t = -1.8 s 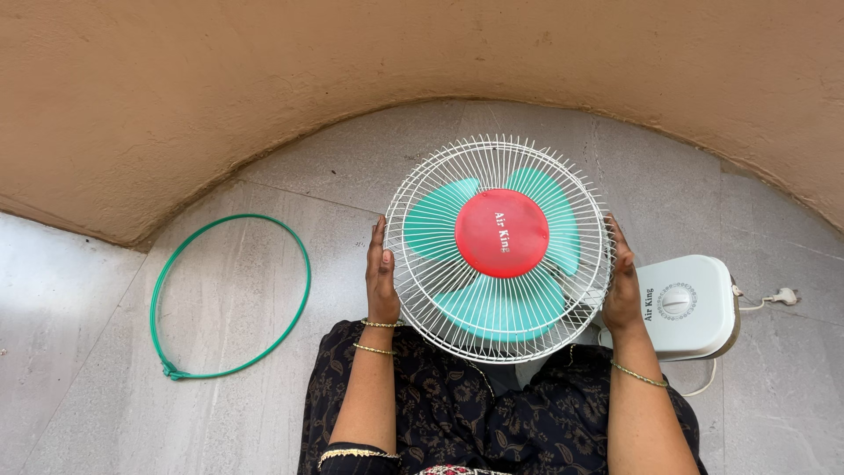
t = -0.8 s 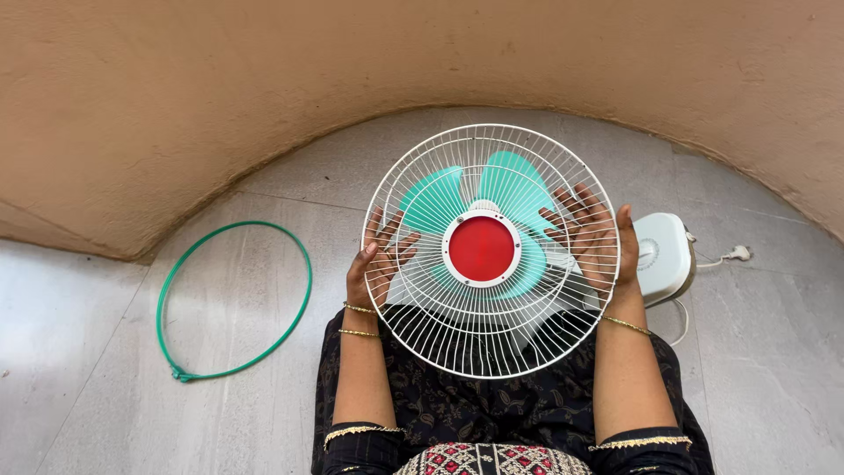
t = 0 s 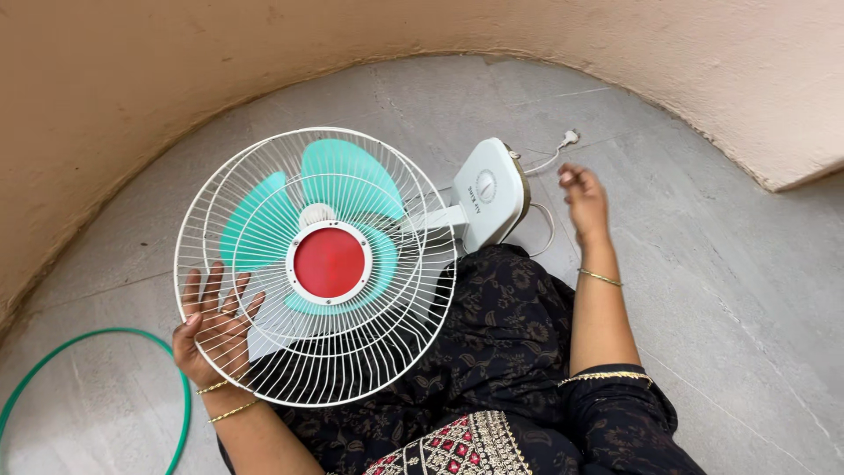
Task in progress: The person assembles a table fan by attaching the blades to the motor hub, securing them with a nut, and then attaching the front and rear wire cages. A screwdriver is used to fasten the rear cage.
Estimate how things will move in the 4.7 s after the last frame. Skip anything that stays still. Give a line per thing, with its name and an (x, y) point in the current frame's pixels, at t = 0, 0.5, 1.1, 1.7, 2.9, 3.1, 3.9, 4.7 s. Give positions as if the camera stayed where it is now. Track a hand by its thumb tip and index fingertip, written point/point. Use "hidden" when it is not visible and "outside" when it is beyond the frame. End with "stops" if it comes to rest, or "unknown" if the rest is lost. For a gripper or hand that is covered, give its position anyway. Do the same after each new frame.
white wire fan cage with red center cap: (324, 264) (306, 263) (289, 258) (323, 264) (326, 274) (325, 271) (335, 270) (337, 272)
green-handled screwdriver: hidden (384, 207) (384, 207) hidden hidden (415, 163) (351, 290) (356, 307)
left hand: (194, 317)/(196, 270) (178, 318)/(184, 277) (165, 333)/(154, 296) (191, 346)/(191, 304) (194, 353)/(198, 311) (194, 352)/(198, 310) (208, 347)/(209, 308) (213, 347)/(213, 307)
right hand: (562, 174)/(560, 167) (478, 253)/(479, 233) (536, 163)/(530, 157) (389, 187)/(388, 184) (398, 176)/(399, 170) (401, 159)/(404, 153) (324, 312)/(306, 275) (333, 335)/(301, 310)

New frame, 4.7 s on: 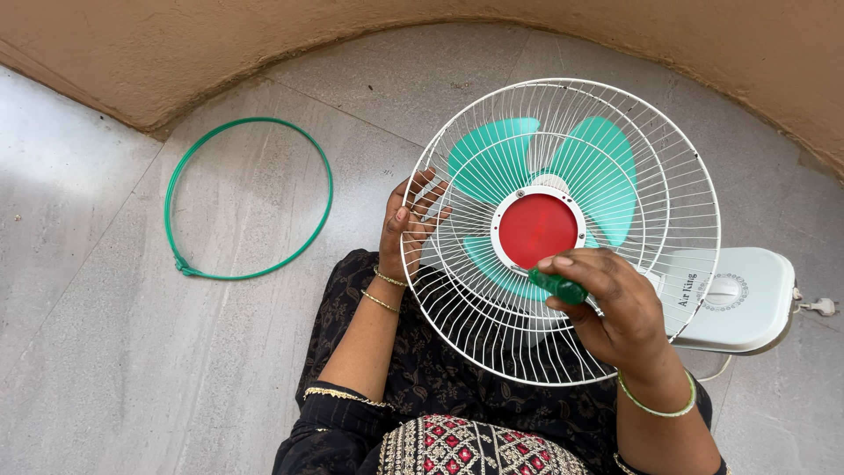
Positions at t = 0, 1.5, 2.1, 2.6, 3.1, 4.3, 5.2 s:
green-handled screwdriver: (555, 284) (550, 289) (534, 287) (526, 288) (537, 281) (552, 284) (547, 288)
right hand: (541, 298)/(552, 262) (538, 313)/(568, 289) (539, 312)/(543, 303) (548, 328)/(547, 308) (562, 299)/(556, 285) (570, 304)/(575, 293) (545, 301)/(563, 301)

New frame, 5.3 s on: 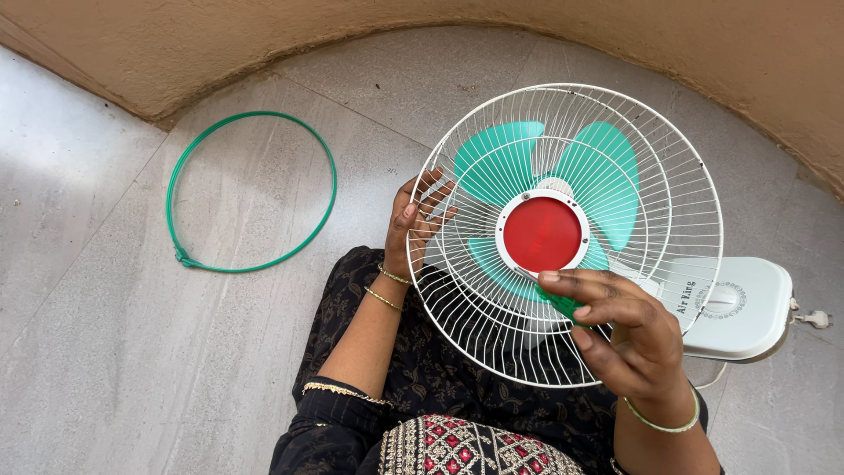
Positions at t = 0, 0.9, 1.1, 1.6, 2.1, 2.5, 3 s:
green-handled screwdriver: (557, 297) (548, 282) (554, 285) (562, 285) (661, 245) (660, 236) (644, 252)
right hand: (572, 329)/(576, 317) (532, 321)/(540, 287) (548, 311)/(552, 292) (559, 313)/(568, 292) (666, 249)/(710, 237) (665, 236)/(701, 220) (655, 273)/(671, 262)

